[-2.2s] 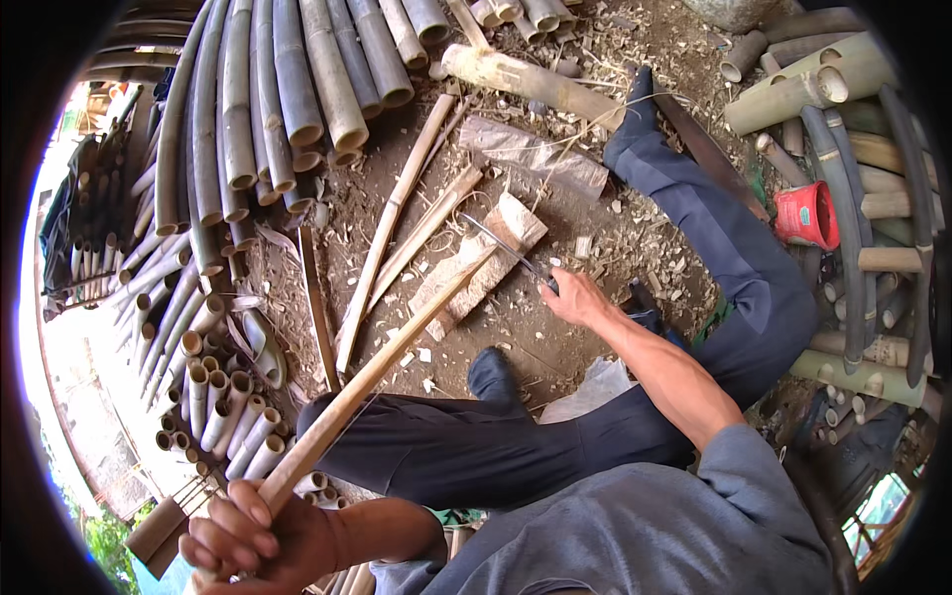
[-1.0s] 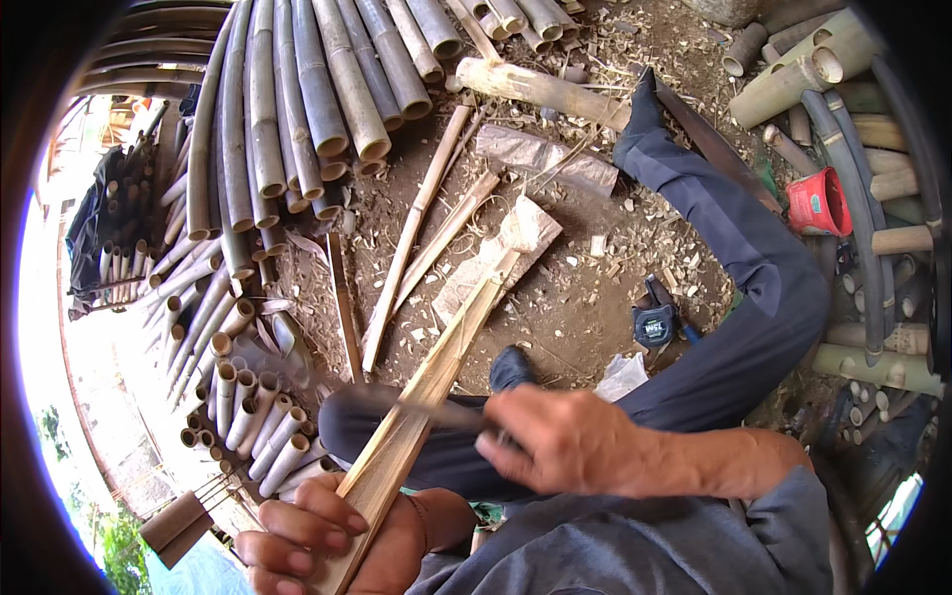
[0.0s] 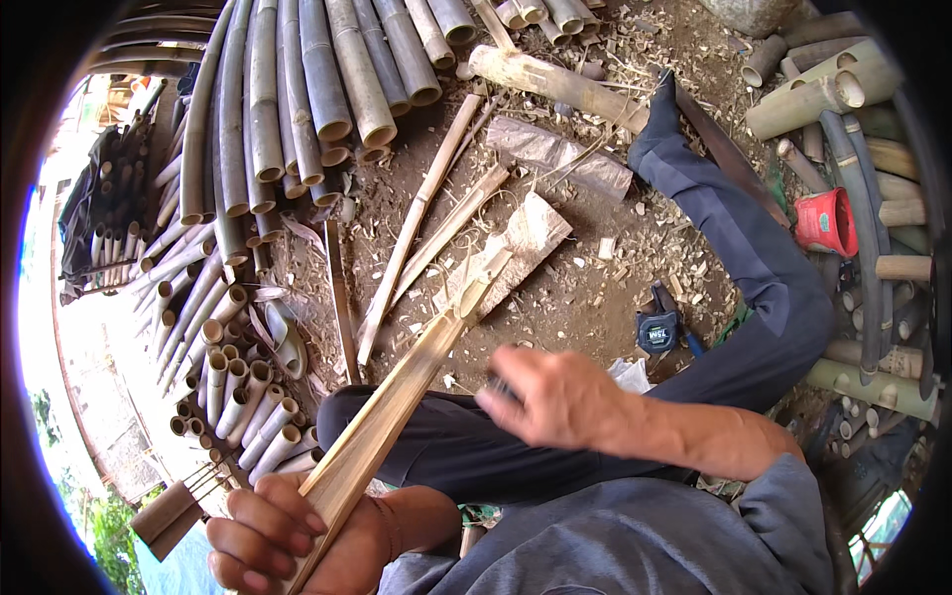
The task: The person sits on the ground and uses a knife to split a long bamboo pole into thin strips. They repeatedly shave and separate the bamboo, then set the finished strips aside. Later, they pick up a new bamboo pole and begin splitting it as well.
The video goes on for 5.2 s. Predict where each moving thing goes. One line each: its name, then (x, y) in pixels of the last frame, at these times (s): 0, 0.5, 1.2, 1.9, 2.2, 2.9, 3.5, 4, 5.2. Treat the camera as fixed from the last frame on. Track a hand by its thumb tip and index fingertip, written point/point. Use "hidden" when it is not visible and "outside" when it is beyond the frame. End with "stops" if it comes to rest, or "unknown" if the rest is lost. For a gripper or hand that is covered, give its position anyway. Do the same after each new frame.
long knife with wooden handle: (483, 384) (486, 342) (502, 303) (499, 251) (511, 233) (532, 222) (554, 227) (493, 256) (516, 233)
pale split bamboo strip: (397, 399) (401, 356) (416, 332) (413, 301) (417, 269) (424, 256) (394, 281) (402, 287) (401, 286)
left hand: outside/(267, 575) outside/(255, 555) outside/(253, 541) (208, 573)/(234, 497) (170, 482)/(213, 434) (165, 463)/(203, 393) (198, 450)/(240, 388) (241, 465)/(269, 401) (239, 447)/(269, 400)
right hand: (488, 397)/(512, 380) (490, 341)/(514, 325) (498, 313)/(516, 300) (521, 273)/(540, 272) (534, 258)/(554, 259) (549, 238)/(567, 239) (566, 252)/(579, 259) (510, 273)/(525, 267) (527, 256)/(543, 257)

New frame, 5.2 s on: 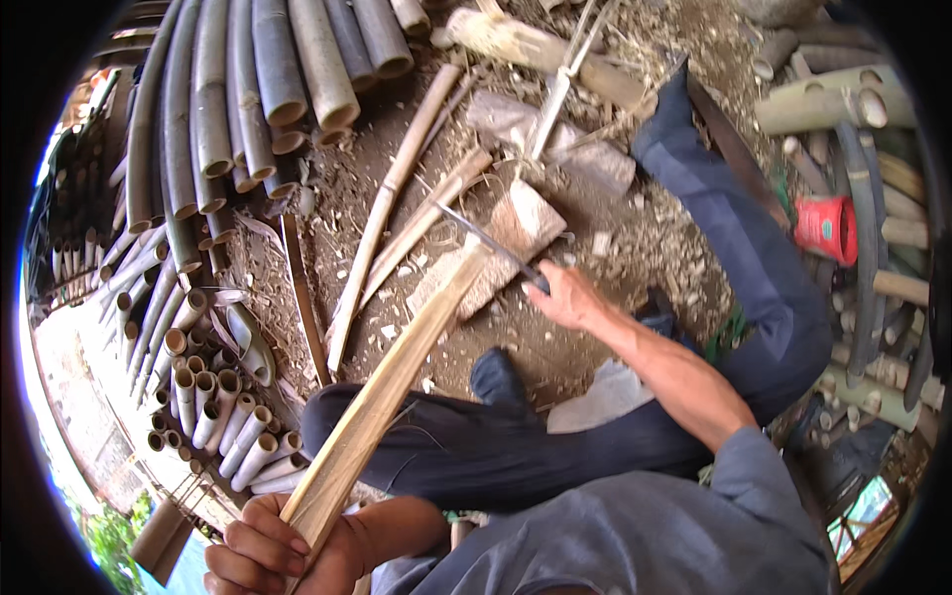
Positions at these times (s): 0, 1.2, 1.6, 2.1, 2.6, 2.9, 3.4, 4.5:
long knife with wooden handle: (510, 257) (506, 282) (486, 290) (455, 294) (548, 304) (603, 433) outside outside
pale split bamboo strip: (378, 399) (311, 426) (309, 396) (315, 422) (367, 377) (440, 505) hidden outside
left hand: outside (171, 535)/(187, 512) (184, 467)/(207, 458) (210, 525)/(212, 497) (254, 485)/(265, 471) (357, 501)/(360, 493) unknown
right hand: (525, 287)/(544, 287) (523, 319)/(538, 312) (499, 320)/(515, 315) (475, 344)/(490, 332) (526, 342)/(515, 300) (584, 478)/(530, 422) outside outside

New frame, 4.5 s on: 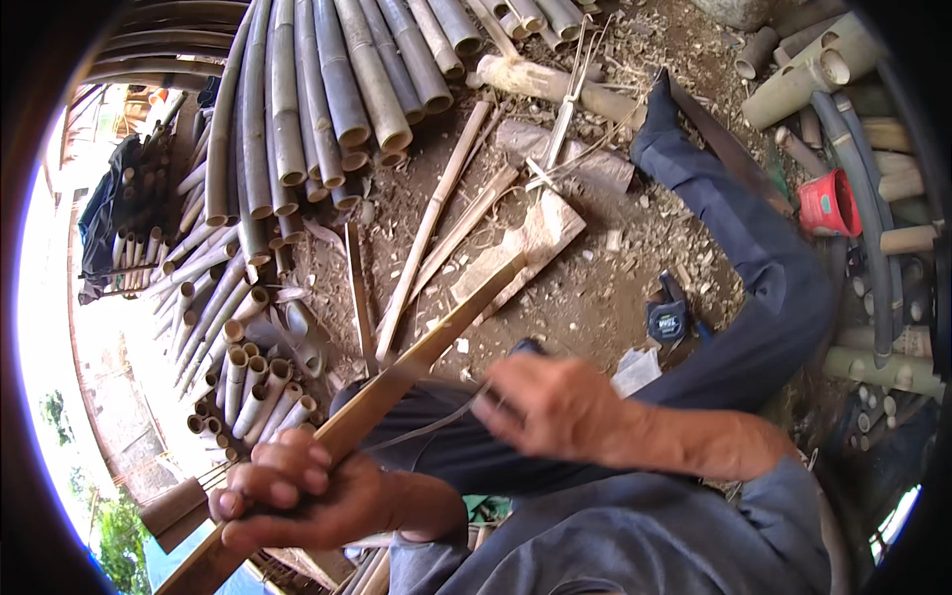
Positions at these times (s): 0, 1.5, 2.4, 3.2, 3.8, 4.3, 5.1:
long knife with wooden handle: (469, 406) (482, 306) (530, 255) (449, 334) (477, 291) (461, 326) (434, 303)
pale split bamboo strip: (379, 394) (410, 349) (399, 297) (393, 372) (419, 329) (427, 308) (425, 278)
left hand: (226, 542)/(226, 485) (295, 571)/(288, 493) (247, 473)/(253, 413) (280, 553)/(294, 502) (263, 516)/(283, 459) (264, 461)/(289, 432) (256, 391)/(286, 375)
right hand: (487, 402)/(509, 386) (530, 345)/(548, 338) (542, 272)/(555, 273) (495, 366)/(517, 347) (502, 313)/(521, 302) (480, 338)/(495, 313) (479, 310)/(487, 289)

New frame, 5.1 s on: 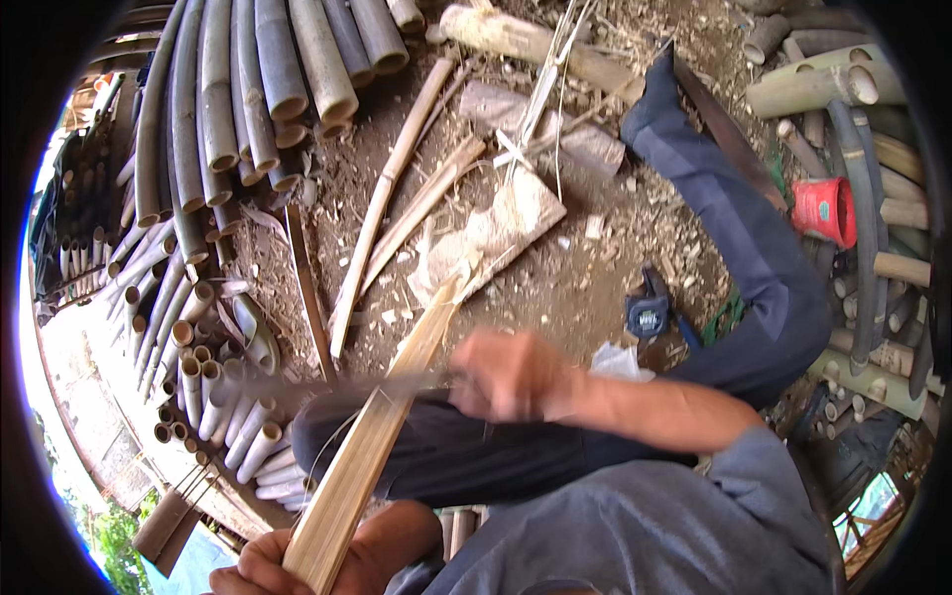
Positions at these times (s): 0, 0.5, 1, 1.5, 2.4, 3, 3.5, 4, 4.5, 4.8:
long knife with wooden handle: (394, 384) (396, 376) (486, 262) (446, 264) (452, 256) (447, 271) (453, 284) (492, 305) (483, 357) (501, 355)
pale split bamboo strip: (381, 416) (370, 395) (361, 409) (336, 412) (281, 392) (274, 424) (280, 430) (344, 388) (398, 304) (398, 304)
brown split bamboo strip with node: (306, 290) (306, 290) (306, 290) (306, 290) (306, 290) (306, 290) (306, 290) (306, 290) (300, 331) (160, 433)
left hand: outside outside outside outside/(248, 586) (192, 447)/(203, 442) (210, 474)/(211, 450) (219, 471)/(238, 478) (317, 450)/(308, 463) (287, 380)/(279, 377) (145, 476)/(142, 452)
right hand: (456, 390)/(464, 359) (451, 377)/(465, 349) (523, 287)/(538, 281) (474, 289)/(491, 280) (474, 299)/(490, 289) (466, 313)/(485, 307) (471, 314)/(490, 306) (501, 352)/(512, 356) (489, 395)/(501, 395) (505, 398)/(522, 395)

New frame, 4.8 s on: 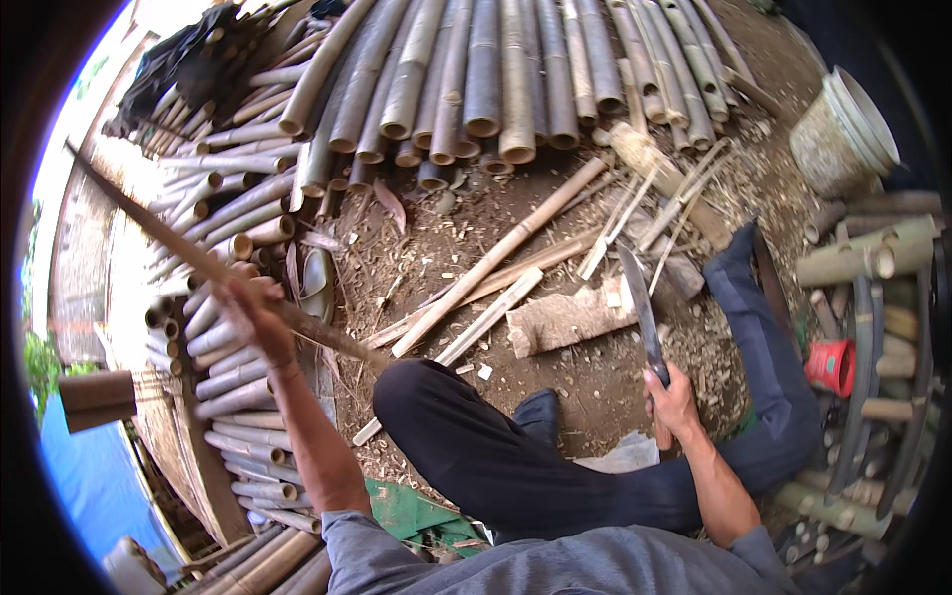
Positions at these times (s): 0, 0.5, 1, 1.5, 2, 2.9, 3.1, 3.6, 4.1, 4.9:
long knife with wooden handle: (652, 342) (717, 336) (688, 383) (669, 346) (628, 326) (677, 311) (703, 375) (663, 335) (622, 314) (703, 309)
brown split bamboo strip with node: (231, 278) (435, 332) (535, 408) (567, 390) (567, 365) (543, 371) (576, 384) (577, 373) (574, 338) (539, 366)
left hand: (223, 283)/(230, 263) (606, 344)/(567, 280) (739, 502)/(724, 434) (719, 444)/(696, 405) (688, 378)/(665, 359) (696, 433)/(671, 342) (742, 447)/(716, 395) (704, 415)/(695, 370) (674, 346)/(664, 314) (741, 463)/(689, 325)
right hand: (646, 372)/(650, 378) (714, 382)/(712, 371) (710, 423)/(712, 415) (681, 391)/(685, 385) (658, 344)/(667, 345) (680, 336)/(684, 340) (710, 388)/(710, 380) (668, 352)/(675, 353) (651, 339)/(657, 339) (715, 354)/(718, 335)

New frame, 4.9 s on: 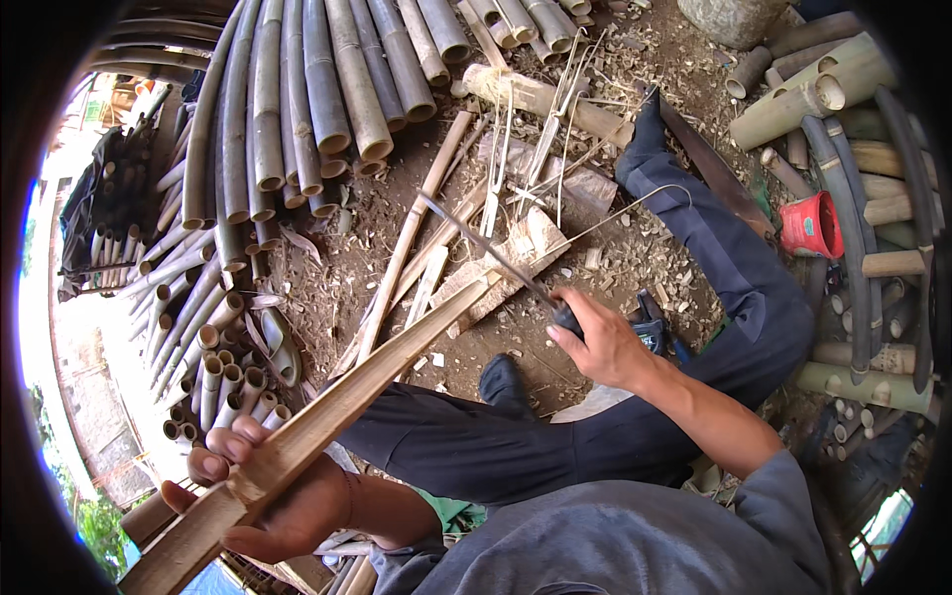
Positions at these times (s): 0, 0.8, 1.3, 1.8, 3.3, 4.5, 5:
long knife with wooden handle: (524, 278) (478, 321) (424, 346) (505, 269) (451, 286) (467, 246) (498, 266)
brown split bamboo strip with node: (330, 414) (380, 422) (391, 351) (398, 333) (425, 298) (352, 342) (331, 353)
left hand: (226, 547)/(172, 464) (270, 578)/(263, 518) (245, 499)/(250, 453) (238, 467)/(242, 425) (244, 433)/(254, 395) (245, 453)/(264, 401) (225, 440)/(252, 398)
right hand: (555, 328)/(564, 298) (509, 357)/(530, 347) (484, 356)/(500, 337) (521, 295)/(541, 298) (497, 308)/(514, 297) (488, 277)/(499, 267) (511, 290)/(528, 289)

